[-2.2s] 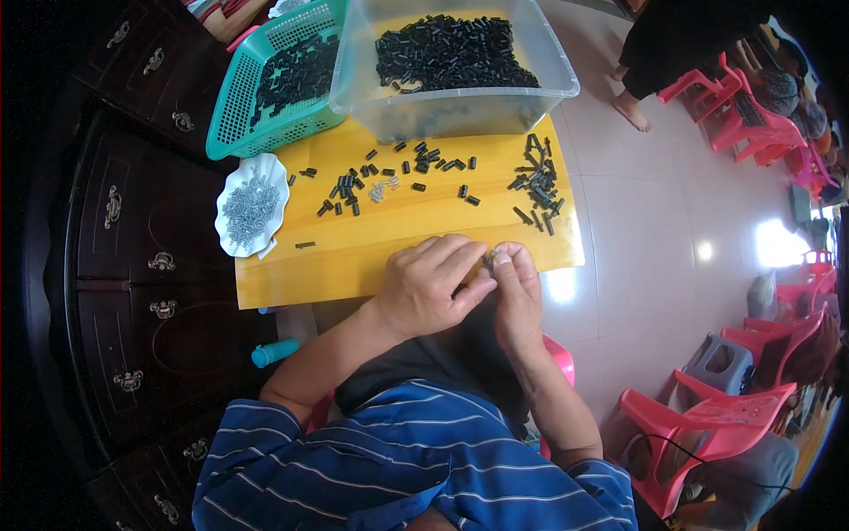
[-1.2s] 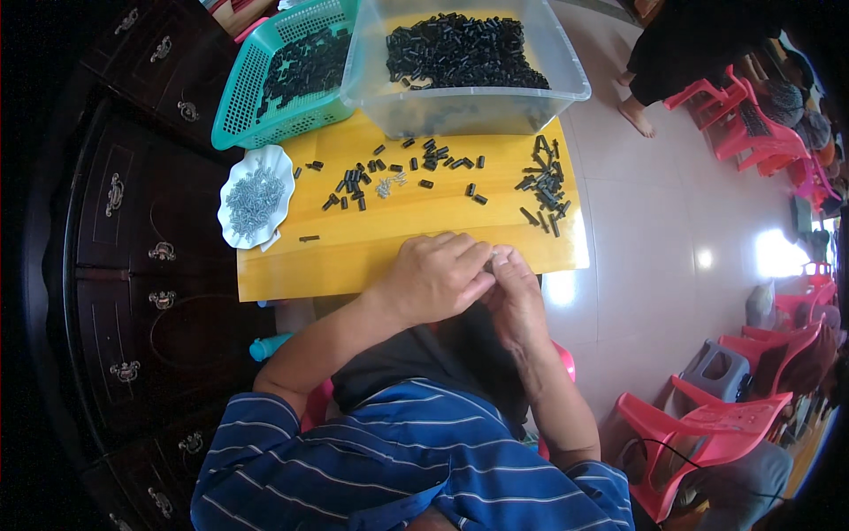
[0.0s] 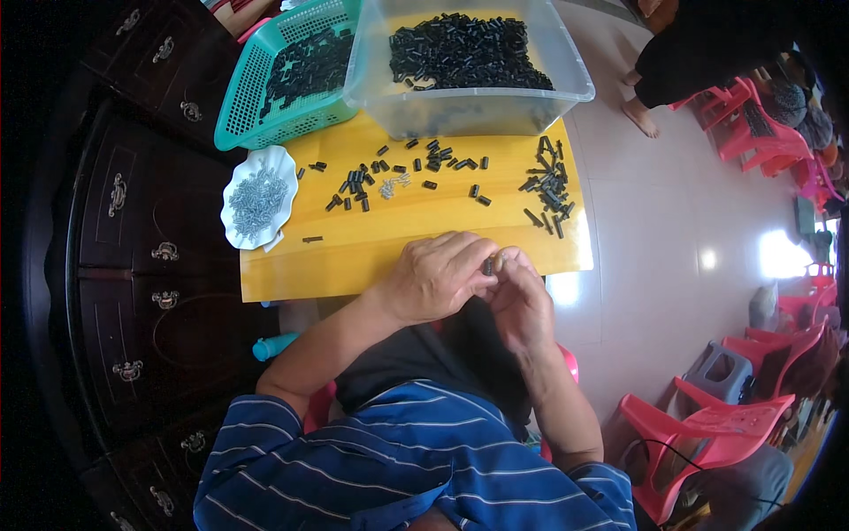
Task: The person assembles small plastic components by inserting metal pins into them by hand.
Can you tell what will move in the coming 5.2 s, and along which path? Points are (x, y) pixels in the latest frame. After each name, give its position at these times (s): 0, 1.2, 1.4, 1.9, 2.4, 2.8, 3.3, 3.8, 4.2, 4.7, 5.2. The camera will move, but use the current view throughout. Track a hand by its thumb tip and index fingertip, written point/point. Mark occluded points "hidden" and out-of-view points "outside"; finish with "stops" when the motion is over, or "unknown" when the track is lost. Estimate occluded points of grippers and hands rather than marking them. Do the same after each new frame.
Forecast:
black plastic sleeve component: (490, 265) (484, 273) (482, 273) (454, 231) (482, 272) (478, 274) (474, 276) (479, 280) (480, 275) hidden hidden
left hand: (487, 280)/(491, 249) (491, 290)/(493, 256) (488, 290)/(493, 257) (465, 250)/(463, 222) (480, 284)/(488, 254) (469, 285)/(479, 262) (477, 281)/(485, 261) (478, 282)/(492, 262) (478, 282)/(491, 255) (384, 202)/(389, 194) (342, 203)/(346, 198)
right hand: (512, 258)/(500, 261) (501, 278)/(489, 292) (495, 277)/(482, 294) (509, 257)/(495, 267) (494, 265)/(475, 270) (474, 274)/(461, 279) (490, 270)/(467, 274) (493, 277)/(471, 276) (488, 270)/(467, 270) (476, 282)/(460, 291) (620, 243)/(603, 237)

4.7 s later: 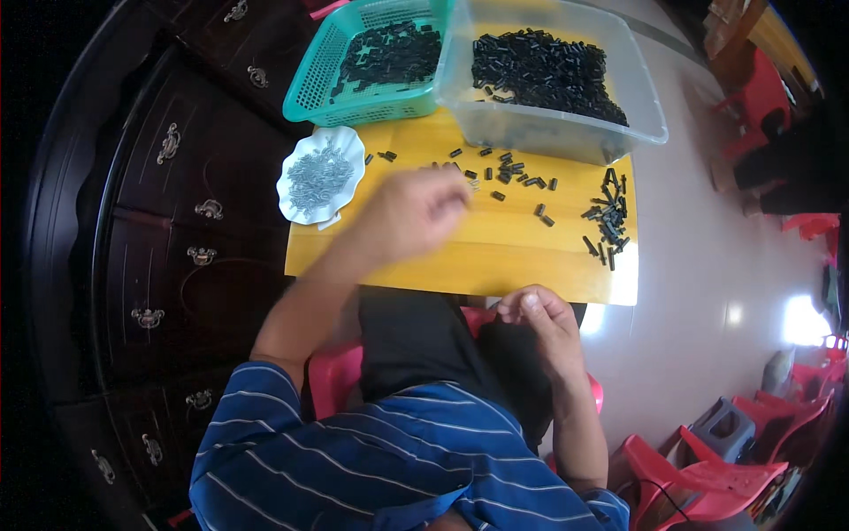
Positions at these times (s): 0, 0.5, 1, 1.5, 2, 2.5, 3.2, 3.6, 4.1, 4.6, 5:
left hand: (450, 204)/(456, 197) (402, 197)/(407, 192) (418, 237)/(416, 238) (405, 237)/(403, 235) (400, 238)/(397, 236) (396, 245)/(393, 246) (391, 241)/(385, 244) (393, 244)/(385, 247) (409, 226)/(402, 231) (392, 214)/(385, 223) (392, 214)/(384, 222)
right hand: (525, 297)/(507, 303) (663, 280)/(650, 272) (619, 315)/(614, 311) (528, 357)/(525, 359) (527, 297)/(530, 298) (493, 292)/(490, 291) (488, 288)/(486, 292) (504, 284)/(504, 286) (530, 363)/(526, 366) (437, 353)/(433, 359) (459, 340)/(457, 343)

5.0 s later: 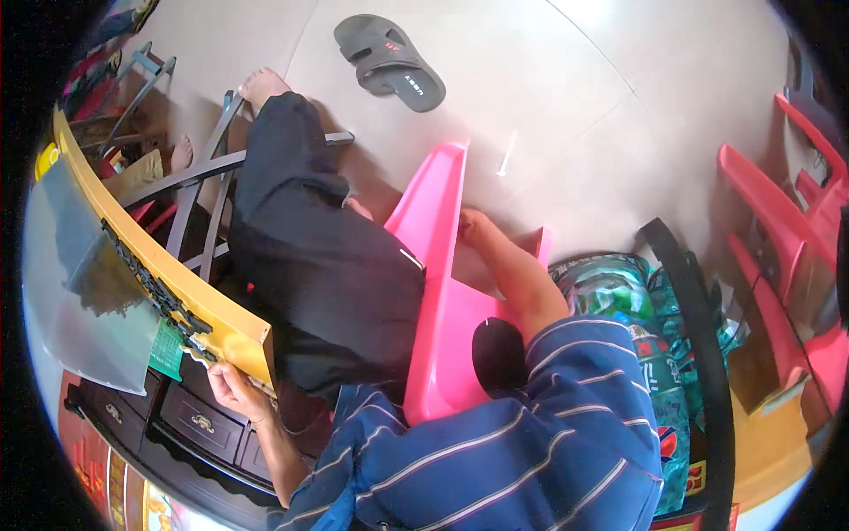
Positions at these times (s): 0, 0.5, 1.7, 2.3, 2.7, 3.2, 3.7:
left hand: (224, 364)/(230, 368) (222, 360)/(231, 364) (226, 359)/(233, 364) (228, 357)/(236, 362) (244, 346)/(244, 349) (254, 378)/(250, 378) (247, 378)/(240, 376)
right hand: (446, 207)/(446, 211) (455, 202)/(450, 204) (469, 183)/(466, 183) (494, 186)/(490, 188) (552, 113)/(543, 114) (168, 365)/(180, 354) (207, 362)/(212, 355)

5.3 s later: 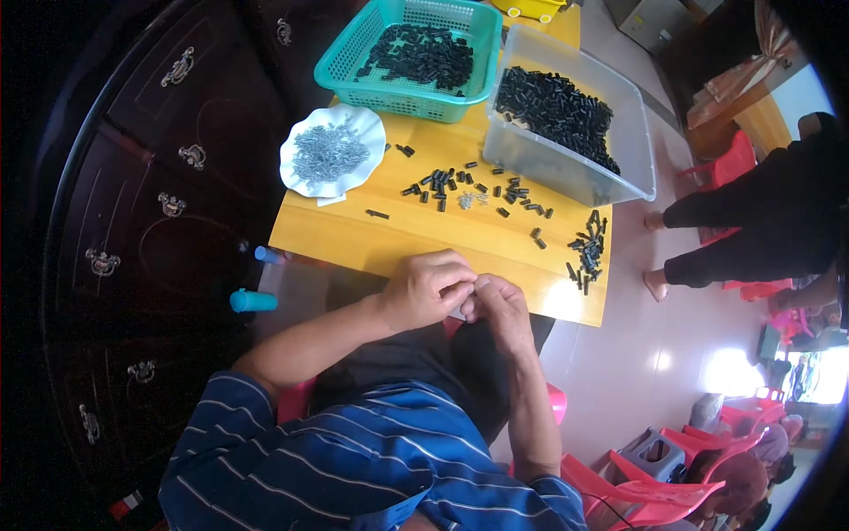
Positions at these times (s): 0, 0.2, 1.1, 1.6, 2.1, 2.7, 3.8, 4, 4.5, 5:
small black plastic piece: hidden hidden hidden hidden hidden (497, 270) hidden hidden (474, 275) (478, 277)
right hand: (484, 278)/(467, 294) (479, 281)/(463, 298) (480, 281)/(463, 298) (481, 279)/(468, 295) (480, 280)/(472, 288) (499, 271)/(488, 280) (494, 275)/(476, 282) (494, 275)/(478, 282) (480, 283)/(478, 288) (480, 281)/(468, 276)

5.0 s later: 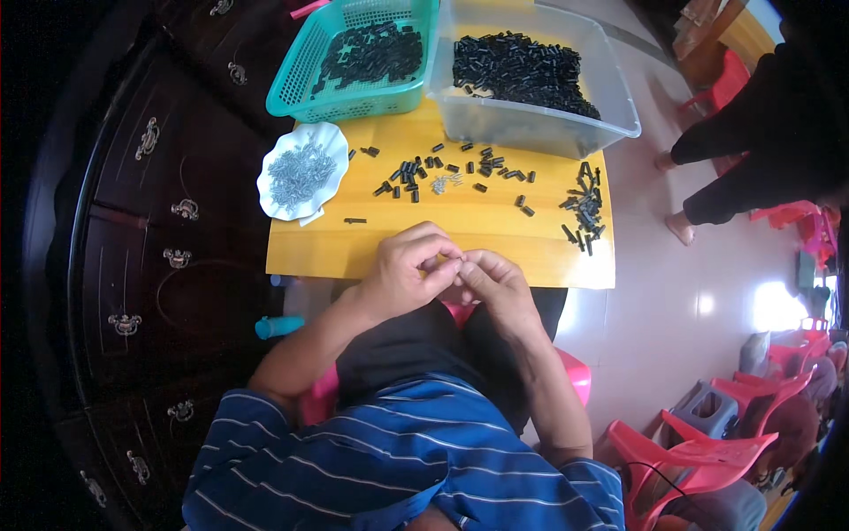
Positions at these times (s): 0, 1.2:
left hand: (454, 261)/(454, 254) (501, 173)/(498, 170)

